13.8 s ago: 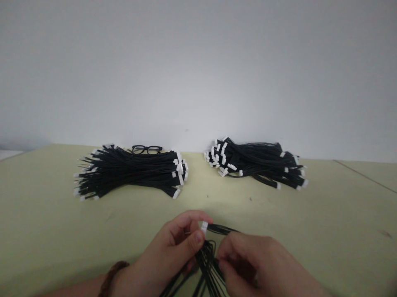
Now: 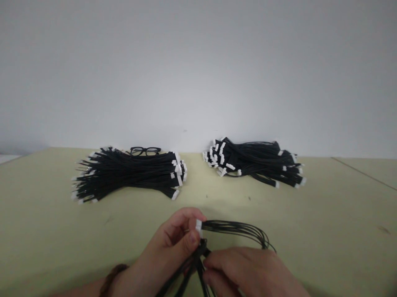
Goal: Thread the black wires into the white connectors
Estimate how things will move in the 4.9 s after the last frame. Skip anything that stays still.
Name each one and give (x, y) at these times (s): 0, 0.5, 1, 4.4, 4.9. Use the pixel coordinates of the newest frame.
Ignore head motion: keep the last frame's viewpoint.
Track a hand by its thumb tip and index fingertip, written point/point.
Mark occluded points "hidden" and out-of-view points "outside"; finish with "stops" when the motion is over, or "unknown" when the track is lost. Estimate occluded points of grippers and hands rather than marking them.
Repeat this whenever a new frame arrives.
black wire bundle with white connector: (202, 247) (204, 250) (207, 252) (212, 269) (200, 242)
left hand: (199, 230)/(202, 225) (202, 232)/(203, 226) (205, 235)/(208, 229) (211, 253)/(211, 254) (197, 222)/(199, 219)

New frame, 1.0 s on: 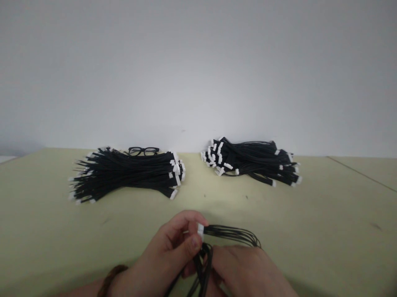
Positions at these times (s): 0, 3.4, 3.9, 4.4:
black wire bundle with white connector: (204, 251) (208, 267) (197, 241) (200, 248)
left hand: (202, 233)/(205, 228) (207, 251)/(208, 252) (194, 222)/(196, 218) (199, 230)/(202, 224)

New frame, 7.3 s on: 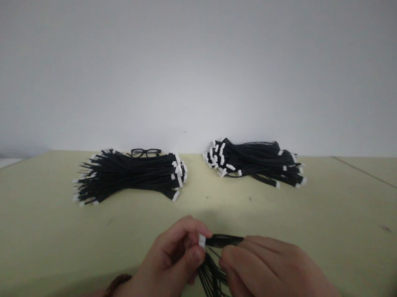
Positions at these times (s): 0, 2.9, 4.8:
black wire bundle with white connector: (208, 262) (201, 245) (201, 261)
left hand: (207, 247)/(209, 246) (198, 225)/(200, 220) (194, 244)/(200, 241)
right hand: (236, 252)/(235, 283) (214, 271)/(215, 294) unknown

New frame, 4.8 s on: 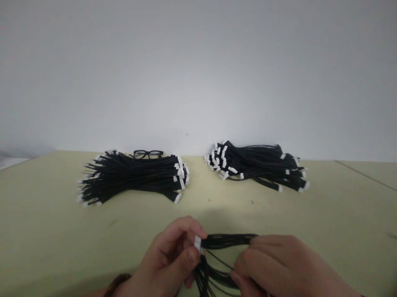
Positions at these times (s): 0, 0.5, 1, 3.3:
black wire bundle with white connector: (204, 264) (206, 264) (207, 264) (204, 250)
left hand: (197, 247)/(203, 243) (198, 245)/(205, 245) (200, 248)/(208, 249) (201, 231)/(203, 227)

